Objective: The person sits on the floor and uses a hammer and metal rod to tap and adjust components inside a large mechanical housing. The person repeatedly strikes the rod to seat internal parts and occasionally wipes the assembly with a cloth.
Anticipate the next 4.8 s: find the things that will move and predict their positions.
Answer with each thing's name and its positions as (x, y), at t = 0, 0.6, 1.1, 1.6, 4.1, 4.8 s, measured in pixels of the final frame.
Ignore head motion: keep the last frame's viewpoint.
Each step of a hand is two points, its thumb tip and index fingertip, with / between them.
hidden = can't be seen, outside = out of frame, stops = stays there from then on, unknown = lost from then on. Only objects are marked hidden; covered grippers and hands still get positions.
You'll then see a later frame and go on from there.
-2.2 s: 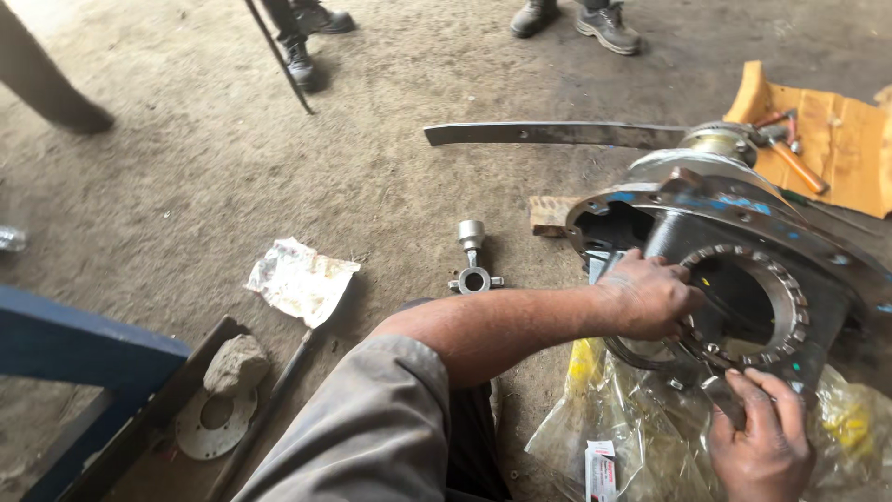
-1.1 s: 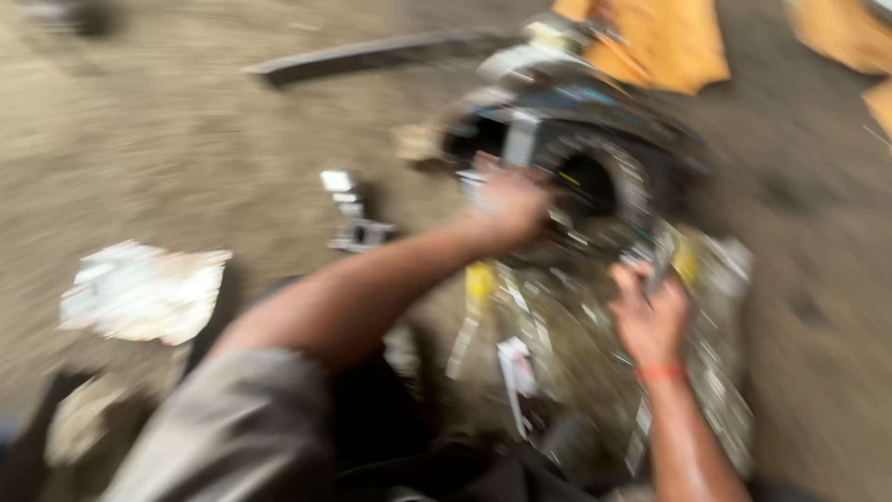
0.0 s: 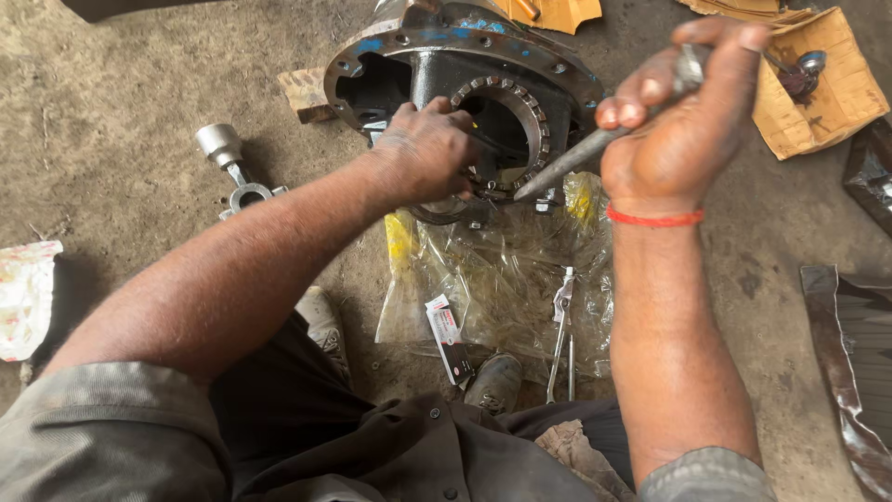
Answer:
thick steel punch with flat head and tapered tip: (602, 137) (546, 159) (542, 157) (549, 225) hidden hidden
left hand: (479, 204)/(484, 165) (461, 197)/(466, 165) (460, 202)/(466, 170) (459, 197)/(469, 166) (461, 160)/(474, 141) unknown
right hand: (776, 61)/(692, 64) (644, 102)/(599, 111) (599, 55)/(582, 71) (645, 212)/(618, 223) unknown

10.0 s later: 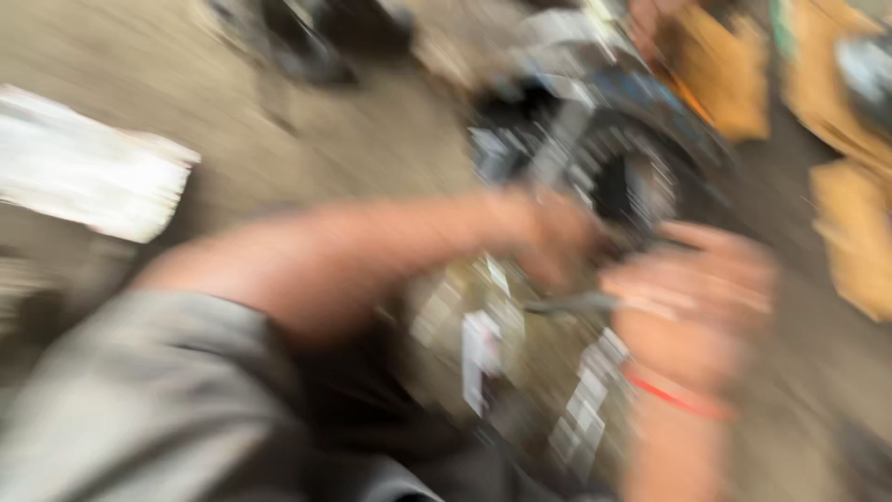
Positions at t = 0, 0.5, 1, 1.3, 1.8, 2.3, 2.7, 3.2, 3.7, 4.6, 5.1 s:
thick steel punch with flat head and tapered tip: (592, 303) (651, 207) (689, 218) (626, 260) (617, 265) (609, 258) (675, 310) (617, 312) (602, 300) (573, 325) (532, 298)
left hand: (580, 298)/(616, 266) (633, 287)/(631, 263) (581, 200)/(576, 198) (592, 160)/(579, 143) (587, 158)/(574, 138) (575, 169)/(560, 153) (569, 272)/(542, 256) (545, 257)/(532, 254) (582, 259)/(548, 261) (571, 200)/(550, 169) (566, 199)/(545, 175)
right hand: (675, 278)/(673, 257) (632, 224)/(635, 186) (698, 247)/(706, 221) (641, 255)/(631, 249) (624, 270)/(645, 261) (615, 276)/(635, 272) (650, 324)/(651, 329) (606, 340)/(613, 334) (584, 307)/(579, 310) (556, 340)/(550, 325) (520, 303)/(523, 295)

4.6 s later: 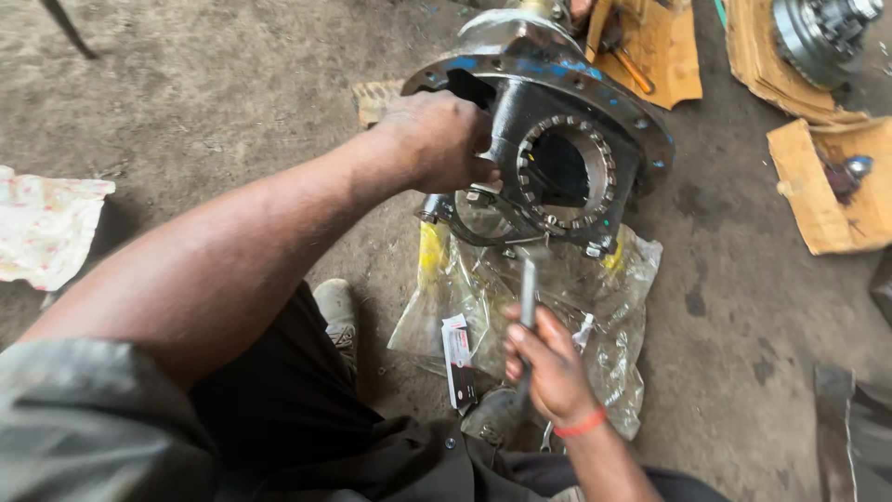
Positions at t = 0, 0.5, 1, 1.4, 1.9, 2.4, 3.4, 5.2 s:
thick steel punch with flat head and tapered tip: (528, 314) (484, 292) (498, 299) (464, 289) (502, 200) (520, 239) (518, 268) (550, 259)
left hand: (499, 184)/(476, 154) (490, 184)/(467, 161) (506, 192)/(493, 168) (510, 176)/(493, 161) (524, 134)/(507, 109) (531, 122)/(506, 111) (548, 142)/(521, 139) unknown
right hand: (513, 332)/(506, 318) (471, 299)/(474, 290) (497, 295)/(488, 295) (457, 302)/(462, 274) (536, 199)/(516, 185) (537, 220)/(533, 210) (532, 252)/(551, 259) (594, 263)/(596, 252)

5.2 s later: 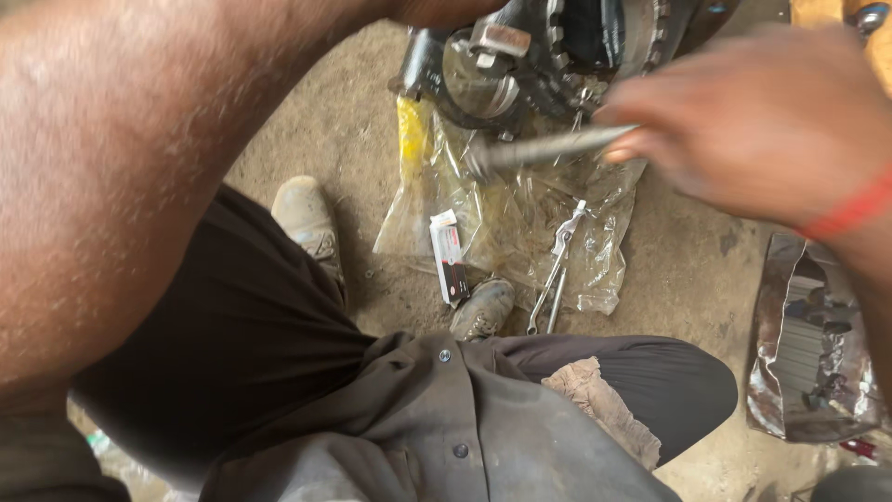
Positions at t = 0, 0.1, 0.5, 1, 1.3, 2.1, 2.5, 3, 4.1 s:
thick steel punch with flat head and tapered tip: (578, 142) (634, 101) (613, 223) (630, 208) (621, 203) (555, 234) (550, 227) (615, 231) (542, 128)
right hand: (638, 147)/(639, 131) (695, 139)/(689, 110) (604, 257)/(591, 240) (605, 249)/(631, 201) (614, 255)/(630, 200) (575, 269)/(570, 218) (571, 267)/(573, 213) (589, 241)/(573, 239) (496, 170)/(500, 163)

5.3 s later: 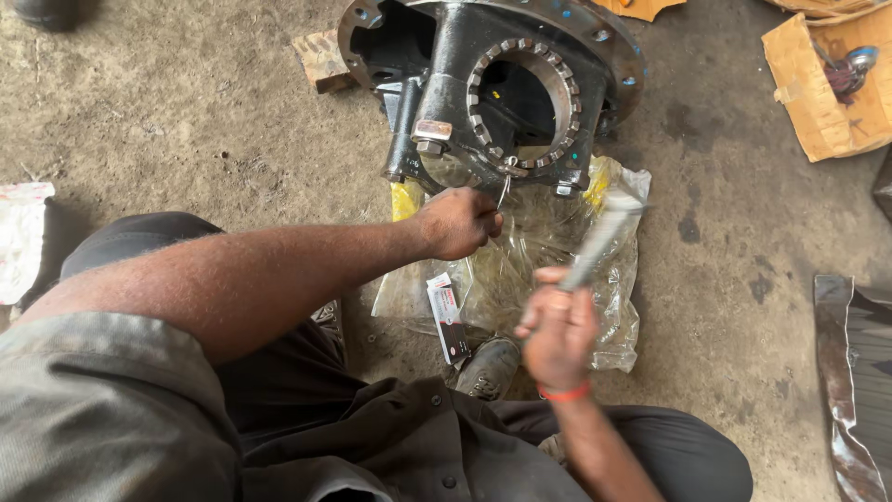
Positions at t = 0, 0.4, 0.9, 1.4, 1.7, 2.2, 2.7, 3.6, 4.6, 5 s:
thick steel punch with flat head and tapered tip: (583, 265) (555, 264) (505, 275) (482, 300) (482, 315) (479, 313) (496, 299) (510, 275) hidden hidden
thin steel rod: (577, 362) (577, 362) (577, 362) (577, 362) (577, 362) (577, 362) (577, 362) (577, 362) (430, 298) (427, 306)
left hand: (500, 217)/(490, 236) (498, 221)/(482, 231) (479, 199)/(490, 200) (469, 182)/(485, 197) (471, 184)/(486, 199) (468, 207)/(472, 224) (475, 204)/(473, 222) (472, 175)/(462, 179) (424, 111)/(407, 90) (427, 132)/(431, 125)
right hand: (551, 278)/(530, 271) (539, 281)/(527, 282) (491, 270)/(492, 276) (466, 277)/(465, 280) (476, 273)/(476, 283) (477, 265)/(474, 272) (496, 268)/(490, 269) (510, 284)/(488, 292) (448, 279)/(423, 305) (452, 271)/(421, 296)

